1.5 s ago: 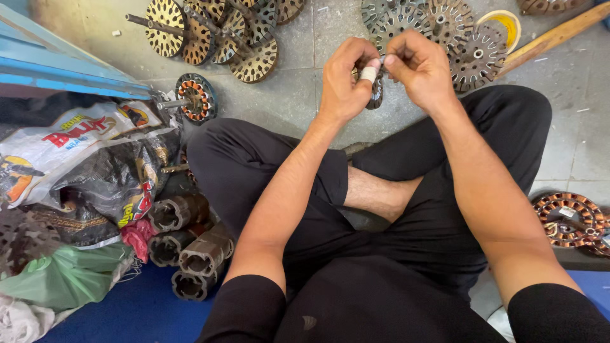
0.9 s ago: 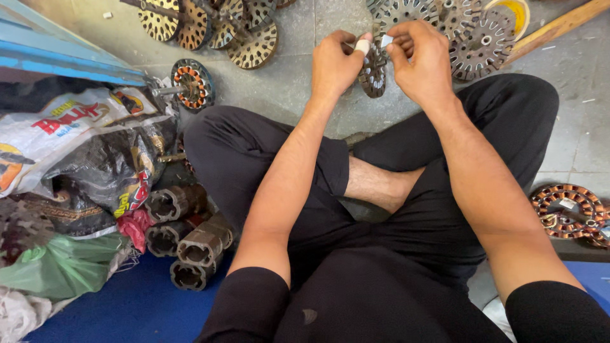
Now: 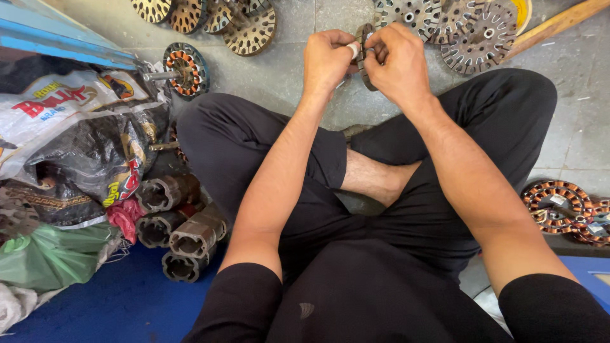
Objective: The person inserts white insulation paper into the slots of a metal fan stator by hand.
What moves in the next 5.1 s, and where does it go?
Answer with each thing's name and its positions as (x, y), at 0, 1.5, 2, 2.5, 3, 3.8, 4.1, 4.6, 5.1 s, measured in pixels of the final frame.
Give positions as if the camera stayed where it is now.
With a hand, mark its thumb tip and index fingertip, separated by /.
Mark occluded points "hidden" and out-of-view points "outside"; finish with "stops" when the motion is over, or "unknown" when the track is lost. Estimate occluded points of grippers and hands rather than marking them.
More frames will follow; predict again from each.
rusty orange slotted fan stator: (368, 57) (365, 53) (359, 6) (365, 1) outside outside stops
brown slotted fan stator with shaft: (250, 30) (250, 30) (250, 30) (250, 30) (250, 30) (371, 66) (366, 61) stops
white insulation paper piece: (368, 51) (369, 37) hidden hidden hidden hidden hidden hidden hidden
left hand: (356, 43)/(358, 40) (352, 46)/(354, 35) (344, 9)/outside (386, 20)/outside (362, 5)/outside (366, 31)/(360, 15) (356, 25)/(348, 19) (358, 27)/(349, 21) (361, 28)/(351, 21)
right hand: (372, 53)/(372, 45) (364, 78)/(379, 51) (370, 27)/(370, 11) (375, 33)/(367, 32) (278, 34)/(278, 47) (355, 78)/(377, 73) (323, 291)/(308, 282) (339, 337)/(304, 339) (329, 339)/(303, 336)

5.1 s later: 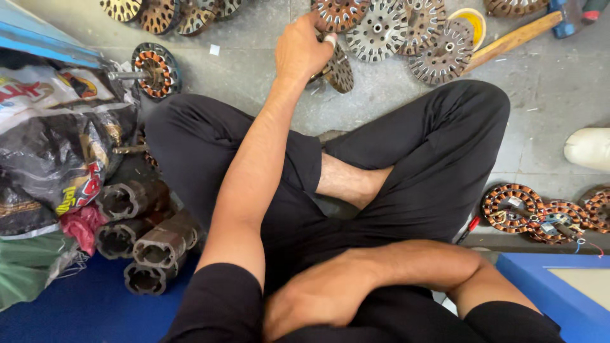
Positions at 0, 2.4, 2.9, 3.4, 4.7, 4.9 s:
left hand: (334, 36)/(324, 29) (335, 12)/(327, 12) (335, 14)/(333, 6) (366, 8)/(345, 14) (358, 20)/(350, 12) (356, 27)/(353, 9)

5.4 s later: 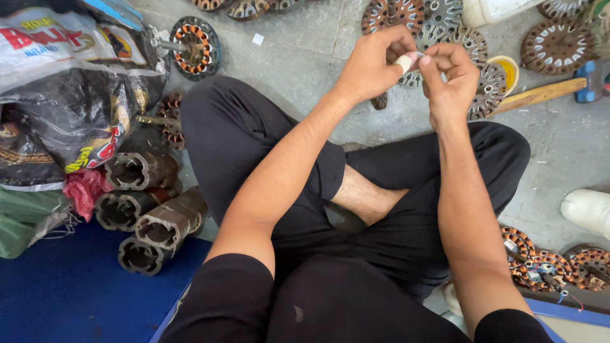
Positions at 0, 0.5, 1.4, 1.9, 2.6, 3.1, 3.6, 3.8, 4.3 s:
brown slotted fan stator with shaft: (379, 96) (379, 96) (371, 83) (373, 82) (375, 88) (376, 93) stops
bunch of white insulation papers: (444, 76) (435, 78) (393, 83) (404, 83) (405, 90) (424, 78) hidden hidden hidden
white insulation paper piece: (418, 56) (406, 67) (375, 74) (374, 77) hidden hidden hidden hidden hidden
white insulation paper piece: hidden hidden hidden hidden hidden (404, 54) (407, 54) (403, 57) (401, 69)
left hand: (412, 57)/(410, 53) (397, 73)/(397, 64) (364, 66)/(363, 61) (362, 72)/(365, 60) (398, 93)/(402, 78) (401, 55)/(398, 50) (400, 55)/(399, 54) (398, 56)/(395, 54) (393, 68)/(392, 64)
right hand: (424, 58)/(429, 55) (407, 70)/(411, 60) (381, 81)/(383, 65) (380, 80)/(381, 73) (435, 41)/(387, 54) (420, 56)/(418, 56) (411, 57)/(415, 51) (408, 60)/(413, 57) (404, 67)/(411, 67)

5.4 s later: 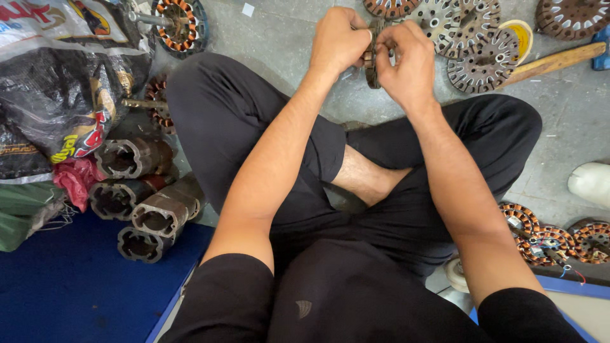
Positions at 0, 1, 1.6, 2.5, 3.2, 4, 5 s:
brown slotted fan stator with shaft: (373, 57) (381, 71) (381, 71) (381, 71) (381, 57) (378, 53) hidden
bunch of white insulation papers: (392, 57) (412, 61) hidden hidden hidden (395, 57) (411, 64)
white insulation paper piece: hidden hidden (403, 38) (415, 28) (402, 30) (381, 44) hidden
left hand: (362, 34)/(364, 34) (394, 46)/(399, 37) (391, 37)/(398, 27) (405, 32)/(404, 27) (384, 21)/(374, 18) (367, 35)/(367, 32) (399, 55)/(404, 49)
right hand: (384, 46)/(383, 41) (444, 7)/(397, 19) (419, 27)/(411, 29) (419, 28)/(423, 26) (406, 34)/(409, 21) (387, 53)/(391, 36) (448, 5)/(397, 24)

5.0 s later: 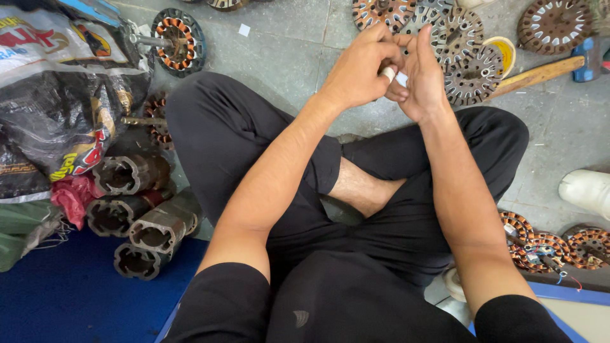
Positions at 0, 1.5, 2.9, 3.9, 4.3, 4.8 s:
bunch of white insulation papers: (401, 79) (414, 81) (425, 63) (387, 75) (394, 74) (399, 72)
white insulation paper piece: hidden (386, 38) (394, 49) (370, 65) stops
left hand: (389, 71)/(394, 66) (383, 35)/(391, 25) (380, 56)/(382, 45) (363, 51)/(356, 47) (362, 52)/(358, 48) (356, 59)/(357, 45)
right hand: (433, 26)/(386, 43) (399, 52)/(408, 49) (396, 56)/(398, 44) (379, 68)/(377, 63) (376, 73)/(380, 57) (375, 69)/(377, 65)

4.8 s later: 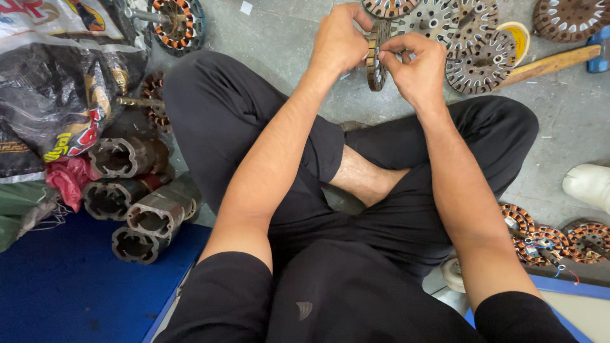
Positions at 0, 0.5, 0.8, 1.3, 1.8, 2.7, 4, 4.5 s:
brown slotted fan stator with shaft: (376, 58) (379, 62) (381, 65) (381, 65) (381, 65) (377, 57) (378, 54) (384, 80)
bunch of white insulation papers: (408, 57) (413, 62) (426, 62) (439, 48) (431, 51) (402, 57) (409, 55) (412, 61)
white insulation paper piece: hidden hidden (409, 18) (410, 25) (405, 36) (382, 42) (379, 51) hidden
left hand: (364, 42)/(365, 26) (402, 56)/(405, 49) (401, 23)/(398, 19) (402, 25)/(399, 23) (396, 38)/(393, 33) (372, 32)/(365, 36) (367, 42)/(364, 31) (403, 53)/(405, 48)
right hand: (383, 53)/(385, 49) (448, 12)/(400, 16) (421, 26)/(415, 23) (414, 29)/(419, 26) (408, 35)/(413, 38) (389, 49)/(391, 39) (383, 53)/(385, 45) (450, 14)/(405, 1)

